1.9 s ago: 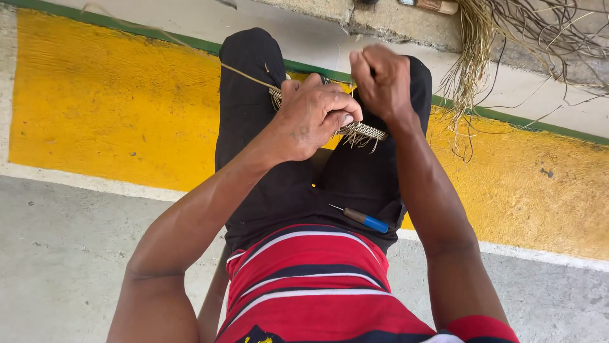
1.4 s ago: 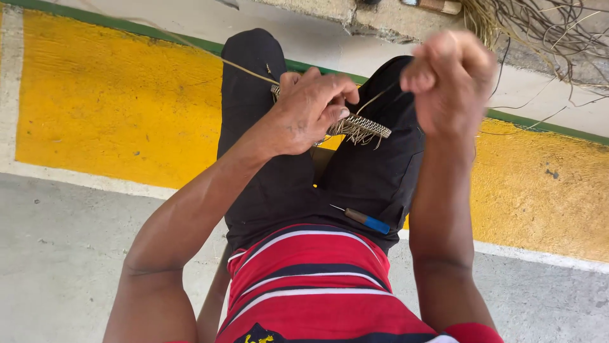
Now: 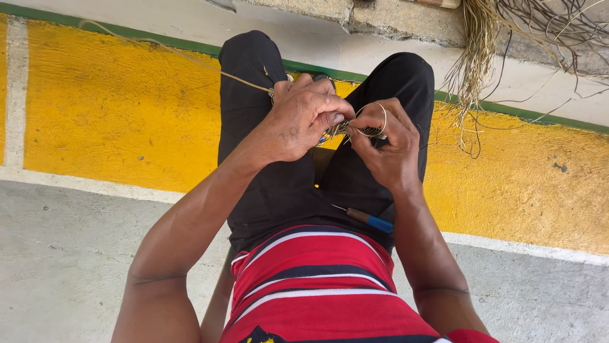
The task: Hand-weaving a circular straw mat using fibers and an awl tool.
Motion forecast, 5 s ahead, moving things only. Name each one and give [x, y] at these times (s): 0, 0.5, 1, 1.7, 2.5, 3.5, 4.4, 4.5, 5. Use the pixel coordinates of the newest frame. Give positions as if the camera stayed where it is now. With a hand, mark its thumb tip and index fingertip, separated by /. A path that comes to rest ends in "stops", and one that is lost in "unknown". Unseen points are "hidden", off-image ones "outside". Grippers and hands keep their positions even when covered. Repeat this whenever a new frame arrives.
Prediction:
round woven straw mat: [341, 128] [347, 128] [352, 123] [348, 131] [339, 132] [338, 131] [356, 128] [354, 131] [350, 130]
thin straw weaving strand: [381, 108] [361, 136] [352, 93] [359, 97] [370, 102] [373, 112] [353, 90] [373, 100] [350, 102]
left hand: [339, 116]/[352, 119] [341, 121]/[354, 120] [343, 119]/[353, 117] [343, 125]/[349, 125] [332, 123]/[346, 125] [334, 121]/[348, 125] [338, 130]/[350, 127] [337, 128]/[347, 127] [335, 127]/[336, 125]
right hand: [350, 130]/[356, 122] [357, 110]/[348, 103] [366, 68]/[359, 69] [380, 72]/[365, 72] [352, 137]/[357, 129] [349, 134]/[356, 128] [360, 84]/[356, 84] [373, 62]/[369, 65] [337, 82]/[362, 94]

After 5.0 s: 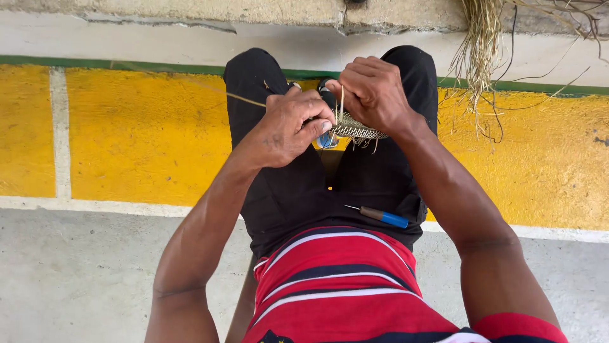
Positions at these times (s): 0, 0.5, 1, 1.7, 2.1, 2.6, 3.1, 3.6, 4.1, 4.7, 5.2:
round woven straw mat: [344, 127] [334, 128] [332, 133] [331, 132] [338, 136] [339, 127] [339, 129] [326, 137] [325, 136] [332, 141] [334, 135]
thin straw weaving strand: [342, 100] [346, 105] [352, 98] [351, 116] [348, 140] [336, 110] [335, 105] [342, 108] [346, 104] [338, 146] [340, 101]
right hand: [326, 83]/[352, 91] [370, 143]/[360, 128] [345, 122]/[346, 115] [334, 132]/[340, 126] [341, 124]/[331, 119] [338, 100]/[329, 98] [333, 79]/[351, 89] [338, 137]/[337, 126] [334, 134]/[338, 123] [341, 118]/[335, 115] [342, 104]/[334, 98]

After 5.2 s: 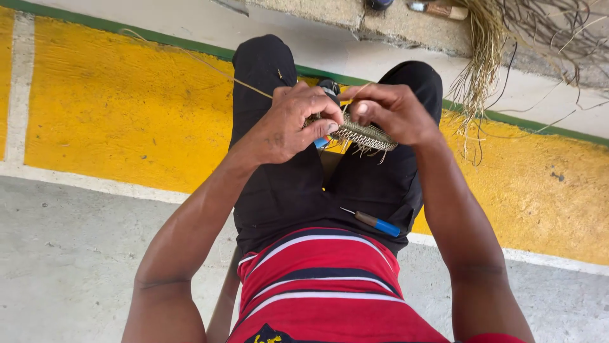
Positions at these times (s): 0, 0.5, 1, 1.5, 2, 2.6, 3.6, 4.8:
round woven straw mat: [346, 131] [342, 139] [337, 131] [342, 131] [340, 138] [344, 153] [357, 133] [355, 131]
thin straw weaving strand: [356, 97] [336, 143] hidden hidden hidden hidden [369, 120] [388, 118]
left hand: [336, 128]/[340, 125] [326, 155]/[327, 153] [305, 191]/[312, 182] [313, 198]/[318, 172] [288, 180]/[301, 172] [323, 205]/[328, 202] [362, 156]/[341, 145] [362, 122]/[372, 124]
right hand: [358, 101]/[349, 93] [335, 113]/[361, 121] [396, 175]/[403, 172] [330, 199]/[324, 183] [342, 204]/[334, 193] [372, 212]/[365, 199] [370, 163]/[377, 154] [402, 157]/[400, 148]

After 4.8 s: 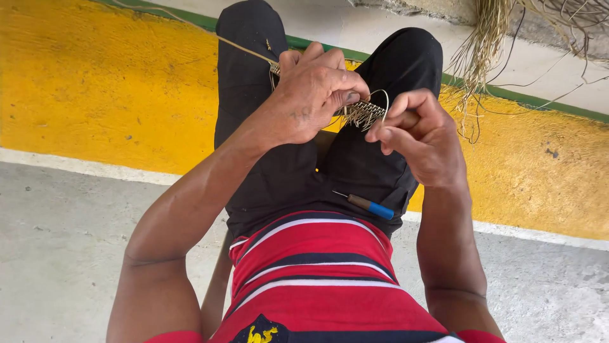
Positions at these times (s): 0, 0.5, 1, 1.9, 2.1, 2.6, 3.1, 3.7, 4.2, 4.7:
thin straw weaving strand: [383, 93] [382, 95] [379, 103] [364, 68] [362, 83] [357, 98] [356, 101] hidden hidden hidden
left hand: [355, 98]/[366, 101] [355, 99]/[364, 103] [351, 98]/[364, 103] [354, 98]/[361, 99] [358, 97]/[347, 98] [344, 102]/[350, 103] [345, 103]/[355, 107] [347, 101]/[357, 102] [352, 105]/[357, 110] [352, 98]/[358, 102]
right hand: [397, 135]/[394, 125] [365, 118]/[376, 110] [356, 115]/[369, 110] [364, 54]/[361, 54] [363, 67]/[363, 81] [373, 75]/[368, 84] [356, 112]/[364, 101] [359, 101]/[366, 92] [364, 70]/[362, 71] [361, 74]/[358, 77]

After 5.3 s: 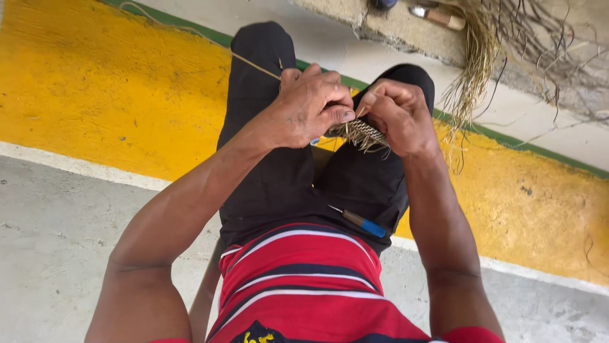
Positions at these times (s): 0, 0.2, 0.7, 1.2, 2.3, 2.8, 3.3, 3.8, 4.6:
left hand: [355, 116]/[349, 112] [353, 118]/[355, 117] [353, 115]/[357, 120] [352, 115]/[359, 116] [356, 120]/[359, 123] [351, 122]/[356, 125] [349, 121]/[355, 128] [348, 125]/[338, 124] [352, 156]/[356, 141]
right hand: [372, 95]/[368, 110] [375, 108]/[365, 109] [365, 130]/[367, 120] [363, 123]/[367, 119] [366, 126]/[367, 122] [360, 123]/[362, 113] [356, 122]/[348, 119] [350, 116]/[350, 125] [371, 139]/[368, 136]

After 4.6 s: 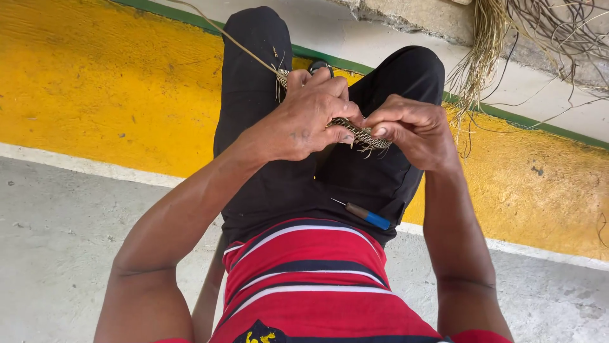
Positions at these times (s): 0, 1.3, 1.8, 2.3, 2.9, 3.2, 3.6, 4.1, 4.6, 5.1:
round woven straw mat: [344, 125] [341, 121] [341, 130] [348, 138] [336, 107] [333, 123] [334, 126] [340, 123] [341, 124] [357, 85]
left hand: [354, 145]/[359, 129] [354, 137]/[361, 119] [348, 147]/[359, 134] [344, 134]/[347, 128] [339, 151]/[336, 144] [330, 174]/[331, 166] [312, 192]/[329, 182] [316, 181]/[323, 172] [323, 171]/[324, 162] [328, 80]/[319, 76]
right hand: [374, 126]/[372, 123] [355, 136]/[364, 125] [361, 132]/[352, 124] [360, 117]/[351, 119] [343, 144]/[350, 147] [344, 185]/[342, 170] [340, 192]/[333, 181] [344, 191]/[340, 181] [334, 180]/[339, 173] [360, 220]/[365, 202]

